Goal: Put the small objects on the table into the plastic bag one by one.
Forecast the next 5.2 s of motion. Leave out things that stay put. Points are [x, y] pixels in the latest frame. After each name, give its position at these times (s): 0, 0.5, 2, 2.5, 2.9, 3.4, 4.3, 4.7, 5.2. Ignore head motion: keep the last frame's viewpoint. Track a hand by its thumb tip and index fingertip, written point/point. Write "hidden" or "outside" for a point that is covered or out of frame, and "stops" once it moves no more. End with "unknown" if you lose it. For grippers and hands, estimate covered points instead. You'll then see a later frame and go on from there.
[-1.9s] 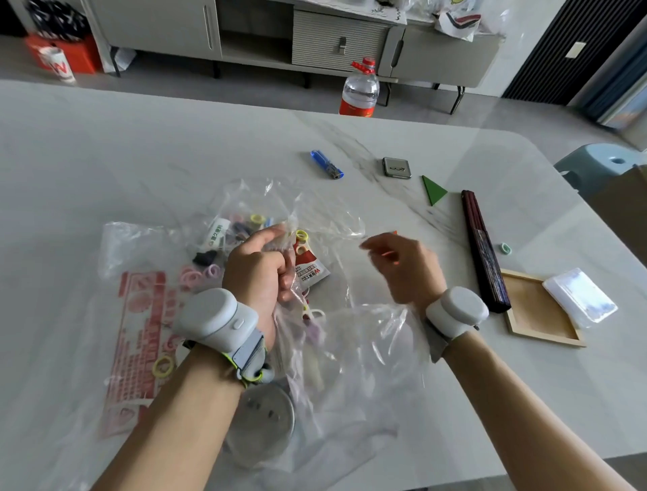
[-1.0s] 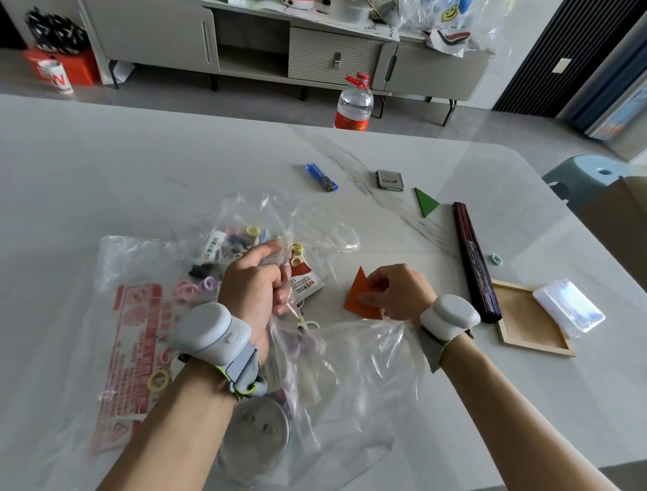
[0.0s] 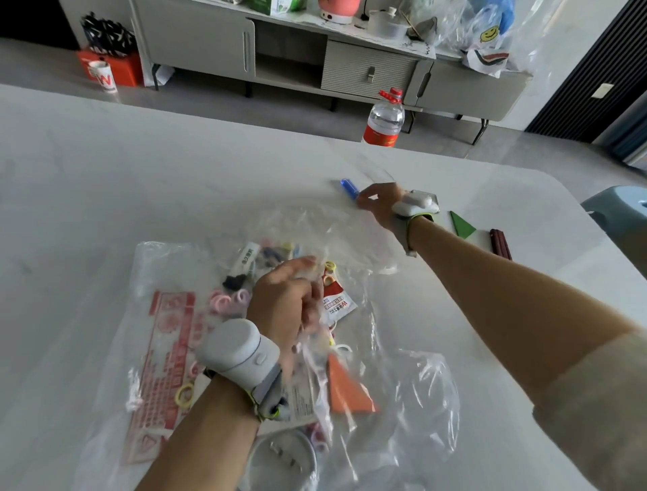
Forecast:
clear plastic bag with red print: [283, 354] [280, 350] [277, 355] [280, 369] [281, 369] [284, 365] [281, 353] [282, 347] [284, 357]
blue lighter: [351, 189] [348, 198] [411, 247] [429, 295] [435, 311] [417, 291] hidden hidden hidden
small gray square case: [427, 202] [427, 202] [405, 256] [417, 304] [427, 324] [404, 323] hidden hidden hidden
green triangle piece: [461, 226] [461, 226] [461, 226] [461, 226] [461, 226] [461, 226] [461, 226] [451, 220] [445, 253]
left hand: [304, 298]/[322, 262] [307, 293]/[325, 261] [309, 294]/[328, 259] [321, 304]/[339, 268] [324, 303]/[345, 271] [322, 301]/[344, 268] [327, 294]/[346, 263] [325, 290]/[346, 260] [330, 292]/[349, 261]
right hand: [352, 197]/[355, 198] [366, 201]/[355, 188] [399, 258]/[412, 254] [406, 305]/[425, 289] [405, 327]/[442, 312] [383, 297]/[403, 319] [440, 236]/[460, 220] [449, 232]/[454, 222] [447, 260]/[452, 258]

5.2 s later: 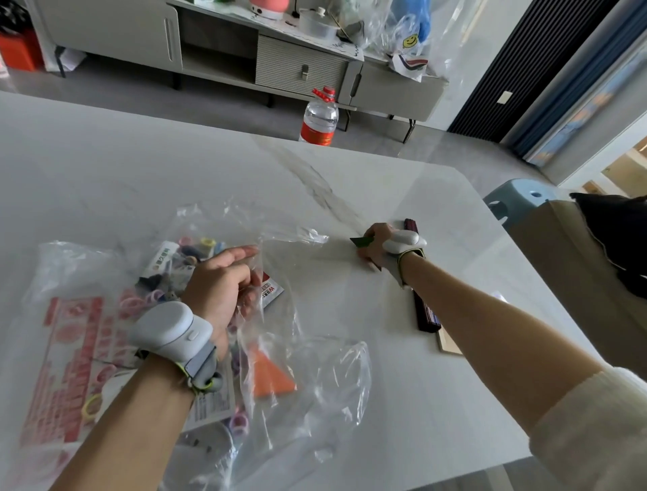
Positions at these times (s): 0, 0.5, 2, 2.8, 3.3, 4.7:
clear plastic bag with red print: [197, 349] [193, 355] [193, 354] [178, 355] [183, 358] [190, 356]
green triangle piece: [362, 241] [406, 259] [338, 284] [246, 250] hidden [329, 288]
dark red folded fan: [421, 294] [415, 275] [352, 302] [221, 305] [348, 272] [348, 272]
left hand: [244, 283]/[262, 252] [240, 286]/[258, 254] [237, 281]/[249, 238] [222, 271]/[229, 223] [221, 273]/[229, 224] [234, 280]/[244, 237]
right hand: [364, 247]/[368, 245] [397, 266]/[406, 266] [332, 302]/[338, 294] [227, 273]/[233, 274] [238, 299]/[236, 315] [288, 315]/[304, 306]

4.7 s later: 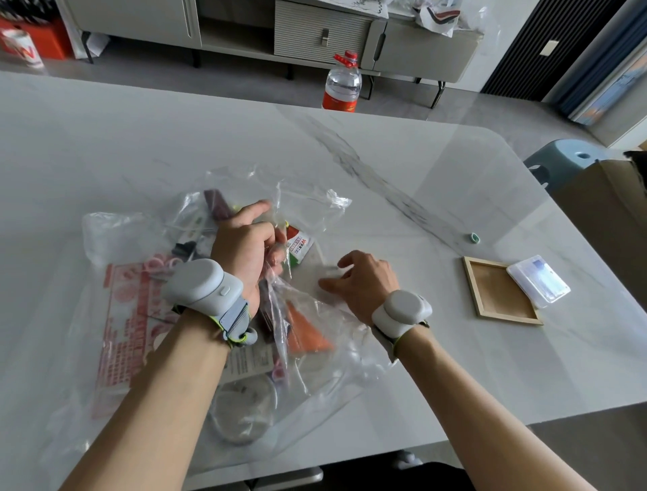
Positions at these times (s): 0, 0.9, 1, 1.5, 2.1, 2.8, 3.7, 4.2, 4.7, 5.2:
clear plastic bag with red print: [233, 314] [324, 318] [325, 316] [324, 317] [324, 317] [311, 314] [311, 319] [313, 319] [313, 321] [322, 312]
square wooden tray: [500, 291] [500, 291] [500, 291] [497, 291] [444, 281] [316, 358] stops
small clear plastic box: [539, 280] [539, 280] [529, 269] [503, 272] [456, 266] [346, 309] hidden hidden hidden [293, 332]
left hand: [269, 242]/[276, 202] [359, 263]/[365, 224] [356, 264]/[362, 225] [355, 263]/[363, 225] [352, 264]/[358, 227] [345, 250]/[355, 207] [338, 248]/[346, 207] [340, 250]/[348, 208] [336, 247]/[346, 210] [370, 200]/[353, 166]
right hand: [321, 279]/[336, 271] [484, 268]/[507, 252] [507, 275]/[541, 266] [475, 276]/[516, 282] [440, 259]/[446, 260] [349, 272]/[358, 284] [415, 244]/[411, 231] [449, 247]/[442, 245] [383, 243]/[374, 239] [426, 262]/[441, 284]

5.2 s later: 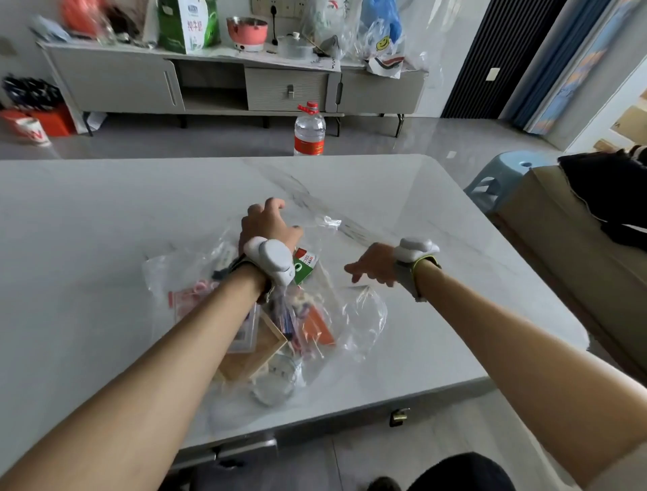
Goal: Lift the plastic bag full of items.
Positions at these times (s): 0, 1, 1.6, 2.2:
clear plastic bag with red print: [265, 314] [250, 254] outside hidden
square wooden tray: [253, 349] [256, 319] hidden hidden
small clear plastic box: [243, 330] [237, 299] hidden hidden
left hand: [291, 227]/[279, 204] [261, 147]/[265, 147] outside unknown
right hand: [344, 268]/[357, 283] [352, 192]/[337, 186] outside outside

